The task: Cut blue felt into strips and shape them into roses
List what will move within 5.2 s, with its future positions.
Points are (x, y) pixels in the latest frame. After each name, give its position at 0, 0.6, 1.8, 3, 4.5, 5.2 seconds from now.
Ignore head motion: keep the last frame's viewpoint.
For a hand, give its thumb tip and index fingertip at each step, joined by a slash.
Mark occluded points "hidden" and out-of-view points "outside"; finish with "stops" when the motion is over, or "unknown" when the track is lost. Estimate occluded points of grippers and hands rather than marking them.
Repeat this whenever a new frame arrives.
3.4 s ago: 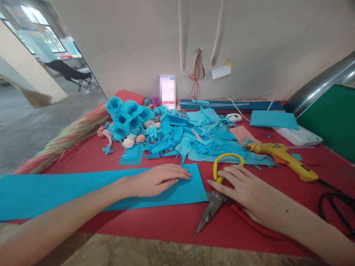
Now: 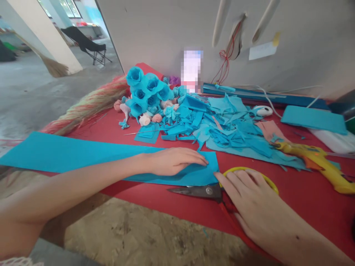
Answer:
long blue felt strip: (123, 157) (123, 157) (156, 167) (162, 154) stops
scissors with yellow and red handles: (220, 193) (215, 195) (262, 187) (250, 176) (237, 172) (227, 172)
left hand: (193, 162)/(207, 168) (192, 163)/(208, 169) (218, 154)/(218, 149) (198, 155)/(210, 163) stops
right hand: (235, 197)/(215, 177) (231, 191)/(208, 184) (286, 184)/(260, 178) (276, 180)/(248, 164) (255, 174)/(235, 164) (244, 176)/(226, 164)

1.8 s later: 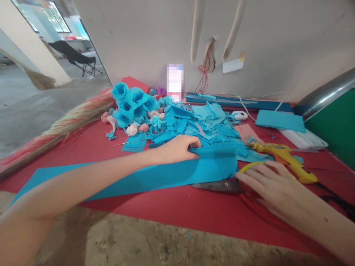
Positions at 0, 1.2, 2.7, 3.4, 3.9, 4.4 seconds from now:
long blue felt strip: (141, 176) (148, 162) (149, 163) (150, 163) (150, 162) (148, 158)
scissors with yellow and red handles: (237, 185) (230, 176) (218, 173) (209, 175) (208, 176) (207, 178)
left hand: (199, 158)/(199, 153) (182, 160)/(193, 167) (180, 159)/(191, 166) (180, 159)/(191, 167) (179, 158)/(191, 167) (173, 158)/(188, 168)
right hand: (255, 180)/(235, 177) (251, 178)/(228, 165) (233, 174)/(216, 167) (224, 177)/(208, 167) (226, 175)/(207, 170) (221, 180)/(199, 173)

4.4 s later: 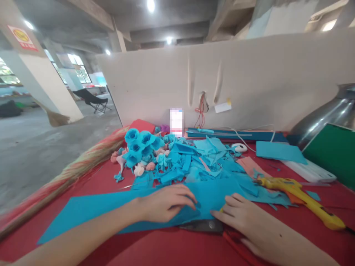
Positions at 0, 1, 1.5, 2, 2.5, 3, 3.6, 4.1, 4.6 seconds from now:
long blue felt strip: (158, 205) (164, 202) (165, 204) (168, 203) (170, 202) (172, 202) (174, 202) (175, 201) (170, 204)
scissors with yellow and red handles: (222, 227) (230, 220) (216, 215) (212, 216) (207, 217) (206, 220) (194, 217) (192, 221) (191, 227)
left hand: (184, 204)/(200, 215) (166, 208)/(176, 210) (166, 208)/(176, 211) (166, 208)/(175, 210) (166, 208)/(175, 211) (166, 206)/(175, 210) (162, 201)/(175, 211) (162, 201)/(175, 211) (164, 199)/(175, 200)
right hand: (238, 229)/(212, 220) (254, 224)/(216, 206) (232, 215)/(206, 206) unknown

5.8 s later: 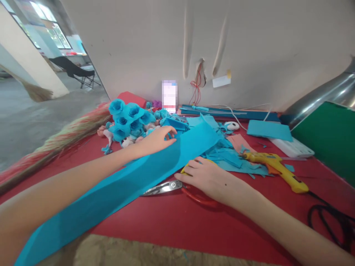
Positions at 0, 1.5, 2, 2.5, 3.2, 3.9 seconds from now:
scissors with yellow and red handles: (181, 185) (170, 183) (171, 181) (170, 187) (162, 189) (161, 190)
left hand: (176, 140)/(177, 137) (143, 174)/(151, 174) stops
right hand: (188, 179)/(177, 176) (182, 181)/(165, 180) (179, 178)/(167, 179) (177, 182)/(168, 184) (169, 187)/(158, 185) (164, 183)/(160, 186)

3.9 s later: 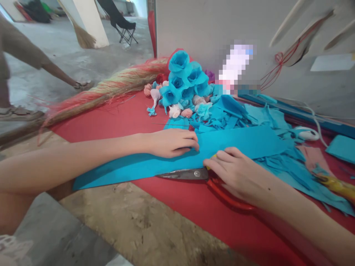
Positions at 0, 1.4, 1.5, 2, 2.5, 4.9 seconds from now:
long blue felt strip: (197, 154) (198, 151) (198, 151) (199, 147) (201, 147) (242, 133)
scissors with yellow and red handles: (207, 174) (192, 176) (192, 177) (177, 175) (176, 180) (221, 164)
left hand: (191, 150)/(197, 153) (191, 151)/(198, 152) (191, 150)/(198, 152) (192, 151)/(197, 153) (193, 150)/(201, 150) (352, 113)/(332, 116)
right hand: (215, 169)/(206, 169) (199, 171)/(192, 168) (199, 175)/(189, 166) (188, 176)/(177, 165) (183, 171)/(181, 174) (231, 169)/(216, 153)

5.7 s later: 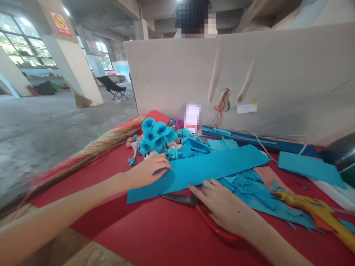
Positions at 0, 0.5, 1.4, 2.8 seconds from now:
long blue felt strip: (197, 169) (193, 174) (190, 173) (190, 171)
scissors with yellow and red handles: (196, 202) (204, 203) (192, 197) (184, 198)
left hand: (167, 170)/(173, 171) (154, 179)/(160, 172) (155, 185)/(163, 181) (157, 185)/(163, 180)
right hand: (205, 201)/(188, 186) (219, 203)/(198, 193) (203, 195)/(185, 191) (193, 196)/(178, 194)

